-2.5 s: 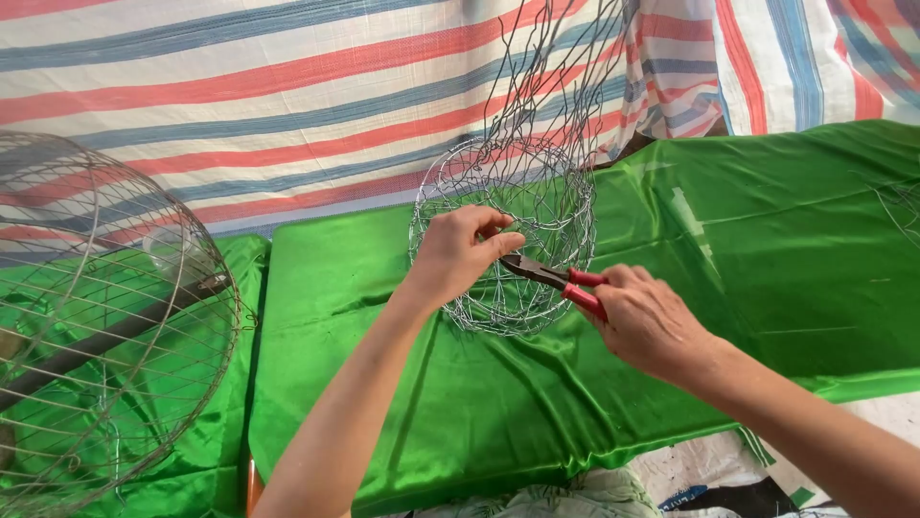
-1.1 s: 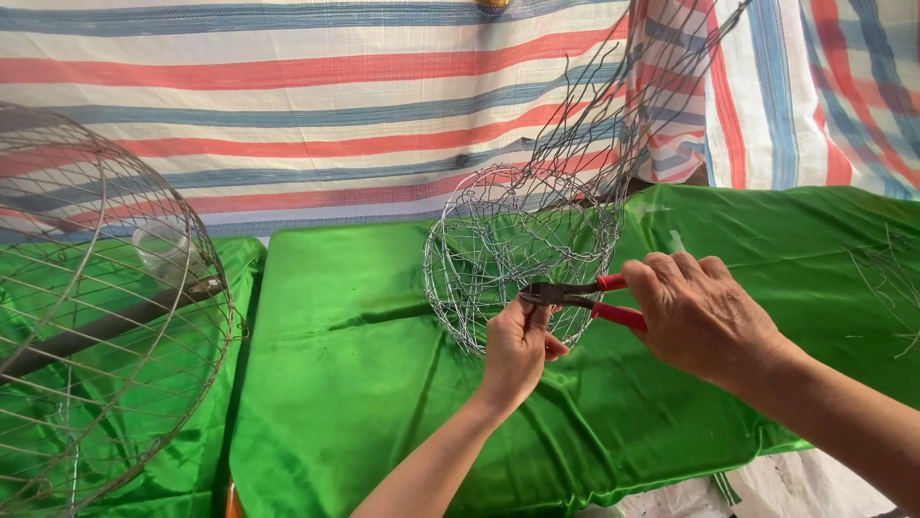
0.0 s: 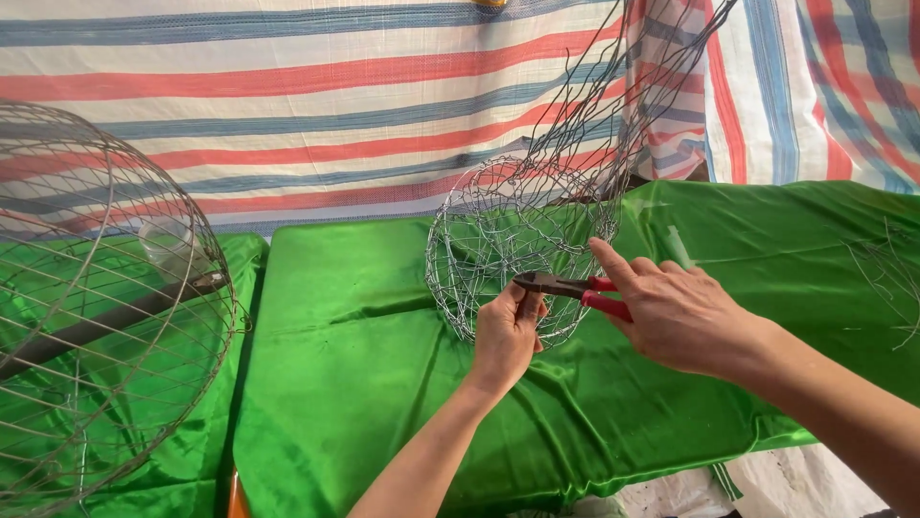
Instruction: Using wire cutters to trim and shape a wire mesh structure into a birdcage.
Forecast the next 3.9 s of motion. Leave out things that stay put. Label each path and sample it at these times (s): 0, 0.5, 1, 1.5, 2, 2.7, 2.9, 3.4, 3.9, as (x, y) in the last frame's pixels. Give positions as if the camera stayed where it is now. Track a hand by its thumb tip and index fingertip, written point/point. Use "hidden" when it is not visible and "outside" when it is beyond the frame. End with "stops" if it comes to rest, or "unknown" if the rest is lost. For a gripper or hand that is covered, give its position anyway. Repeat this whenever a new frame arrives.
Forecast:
small silver wire birdcage frame: (520, 253) (518, 252) (518, 251) (533, 252) (520, 252) (558, 269) stops
red-handled wire cutters: (581, 289) (579, 276) (613, 321) (604, 326) (633, 268) (661, 367) (647, 380) stops
left hand: (538, 291)/(547, 303) (535, 290)/(541, 306) (536, 294)/(541, 293) (489, 230)/(461, 194) (498, 280)/(484, 243) (566, 314)/(529, 262) (557, 311)/(539, 269) (537, 305)/(538, 266) (539, 305)/(540, 265)
right hand: (615, 315)/(593, 240) (626, 250)/(606, 240) (618, 358)/(595, 331) (587, 336)/(573, 315) (614, 273)/(605, 253) (664, 387)/(617, 354) (654, 394)/(603, 369) (657, 395)/(596, 374) (674, 396)/(600, 371)

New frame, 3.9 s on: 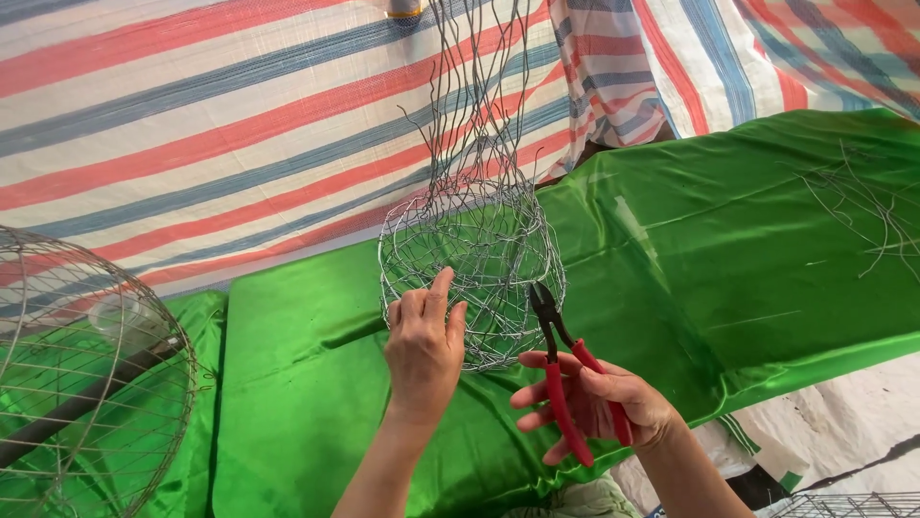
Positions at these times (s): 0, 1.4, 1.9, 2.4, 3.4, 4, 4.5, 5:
small silver wire birdcage frame: (471, 273) (471, 273) (473, 274) (472, 275) (474, 278) (473, 274) (475, 274) (451, 282)
red-handled wire cutters: (566, 363) (566, 360) (567, 361) (567, 361) (559, 351) (562, 372) (562, 361) (590, 345)
left hand: (461, 308)/(446, 271) (467, 311)/(448, 275) (461, 311)/(448, 274) (461, 312)/(450, 275) (464, 313)/(454, 274) (461, 311)/(451, 273) (462, 310)/(451, 272) (401, 298)/(384, 272)
right hand: (584, 374)/(522, 361) (577, 375)/(533, 349) (570, 376)/(537, 340) (577, 379)/(533, 343) (554, 372)/(552, 327) (562, 396)/(545, 349) (561, 383)/(544, 338) (586, 357)/(573, 319)

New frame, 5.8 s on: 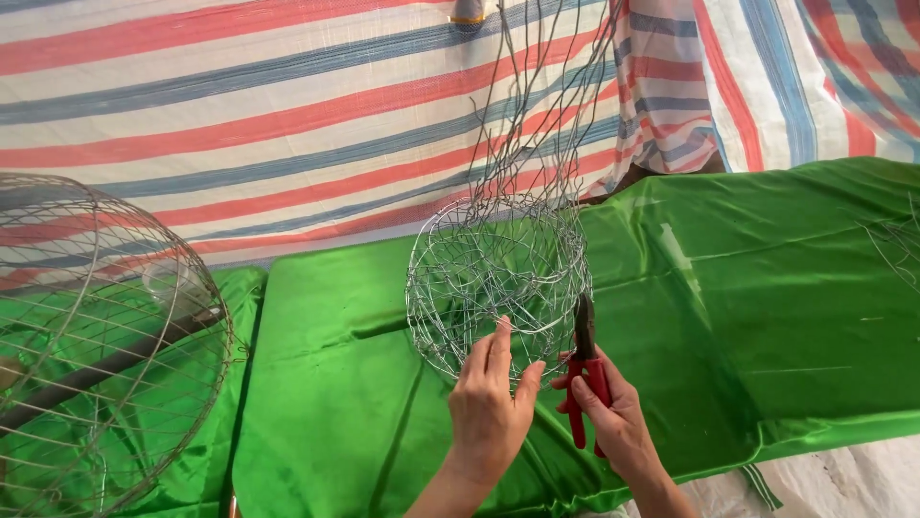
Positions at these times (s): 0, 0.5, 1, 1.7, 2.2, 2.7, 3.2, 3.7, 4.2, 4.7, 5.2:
red-handled wire cutters: (585, 368) (586, 370) (575, 373) (580, 377) (597, 372) (571, 339) (571, 344) (601, 381) (586, 415) (558, 384) (556, 384)
left hand: (543, 365)/(504, 321) (534, 369)/(491, 323) (520, 372)/(486, 327) (507, 371)/(484, 339) (482, 380)/(477, 349) (510, 381)/(498, 351) (527, 385)/(505, 381) (504, 390)/(483, 376) (509, 386)/(516, 377) (520, 390)/(513, 378) (507, 384)/(512, 382)
right hand: (575, 381)/(568, 349) (576, 382)/(575, 342) (564, 387)/(564, 344) (566, 392)/(569, 348) (576, 389)/(587, 352) (531, 367)/(576, 315) (539, 362)/(570, 321) (597, 415)/(592, 362) (617, 450)/(572, 395) (638, 423)/(572, 362) (633, 418)/(575, 358)

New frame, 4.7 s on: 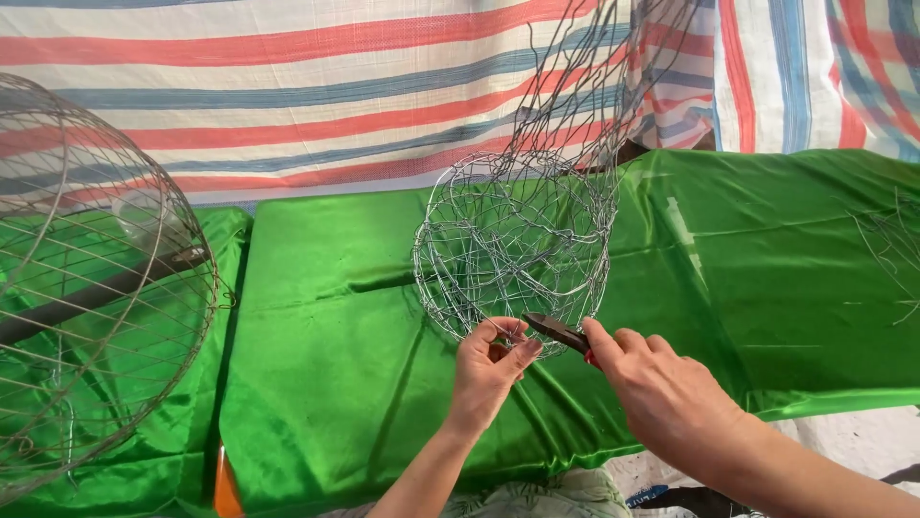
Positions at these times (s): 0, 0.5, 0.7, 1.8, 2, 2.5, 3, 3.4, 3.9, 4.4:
red-handled wire cutters: (575, 341) (571, 341) (578, 347) (576, 347) (575, 351) (657, 315) (605, 316) (666, 353) stops
left hand: (538, 344)/(529, 333) (524, 338)/(527, 337) (524, 341)/(527, 338) (522, 343)/(523, 337) (522, 343)/(524, 338) (530, 348)/(523, 333) (530, 348)/(520, 331) (523, 346)/(520, 345) stops
right hand: (654, 381)/(590, 320) (652, 375)/(595, 317) (636, 363)/(587, 314) (631, 365)/(593, 315) (632, 366)/(592, 317) (673, 334)/(670, 330) (600, 334)/(617, 302) (517, 330)/(505, 296) (519, 337)/(531, 342) (541, 334)/(526, 324)

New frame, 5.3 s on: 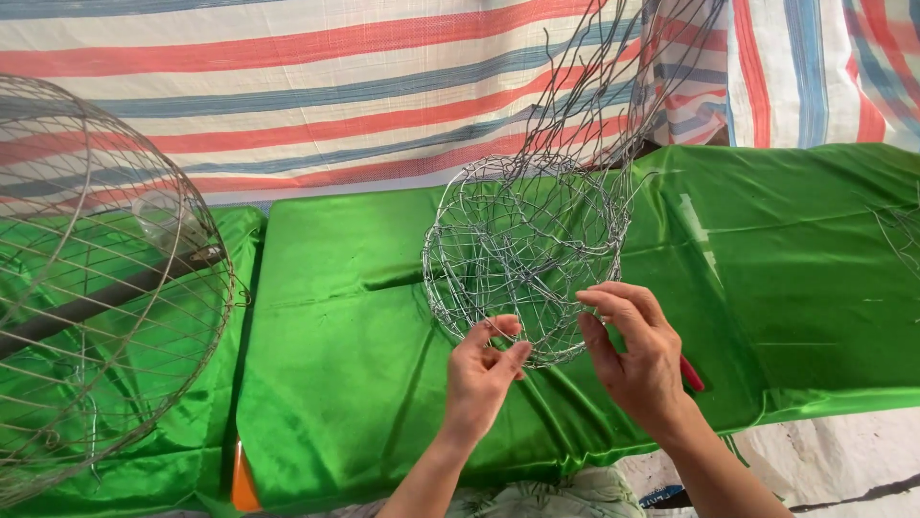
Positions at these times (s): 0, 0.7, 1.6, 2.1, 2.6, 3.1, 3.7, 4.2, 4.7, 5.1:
left hand: (527, 347)/(520, 326) (543, 331)/(545, 327) (551, 319)/(550, 323) (539, 324)/(550, 320) (499, 344)/(497, 339) (511, 341)/(511, 345) (510, 342)/(510, 349) (512, 340)/(518, 340) (510, 337)/(511, 344) (503, 336)/(504, 333)
right hand: (585, 316)/(581, 295) (563, 318)/(563, 302) (559, 310)/(559, 298) (557, 309)/(560, 300) (541, 345)/(540, 313) (528, 352)/(536, 309) (527, 351)/(537, 311) (524, 334)/(525, 333) (541, 341)/(533, 326) (626, 353)/(625, 345)

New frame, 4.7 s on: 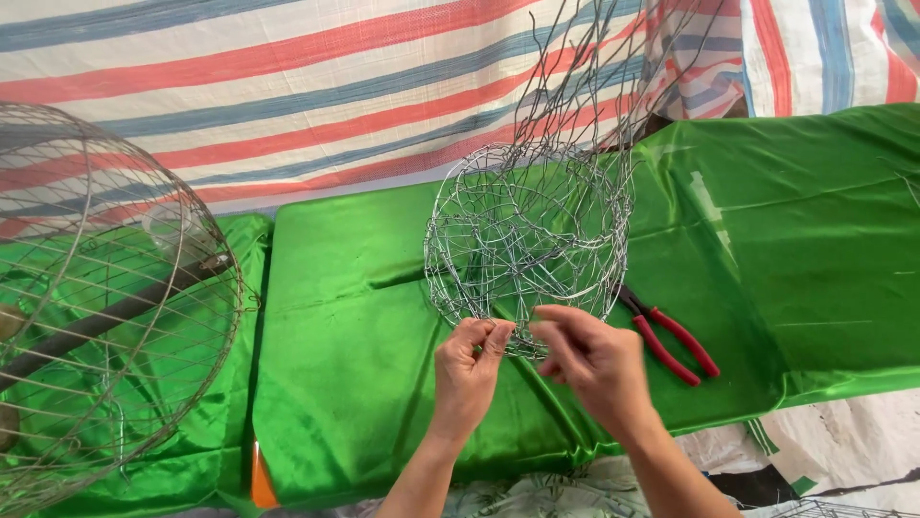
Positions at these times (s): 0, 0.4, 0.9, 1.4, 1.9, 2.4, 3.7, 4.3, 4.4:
small silver wire birdcage frame: (528, 248) (524, 247) (527, 246) (528, 239) (531, 232) (534, 229) (524, 239) stops
left hand: (509, 329)/(512, 336) (502, 328)/(505, 325) (525, 327)/(520, 325) (532, 321)/(542, 313) (555, 298)/(554, 313) (554, 299)/(555, 316) (439, 295)/(431, 268) (355, 256)/(327, 240) (351, 260)/(323, 243)
right hand: (541, 332)/(533, 317) (632, 340)/(632, 332) (548, 340)/(565, 314) (585, 306)/(595, 281) (574, 306)/(573, 304) (595, 311)/(586, 305) (612, 198)/(625, 174) stops

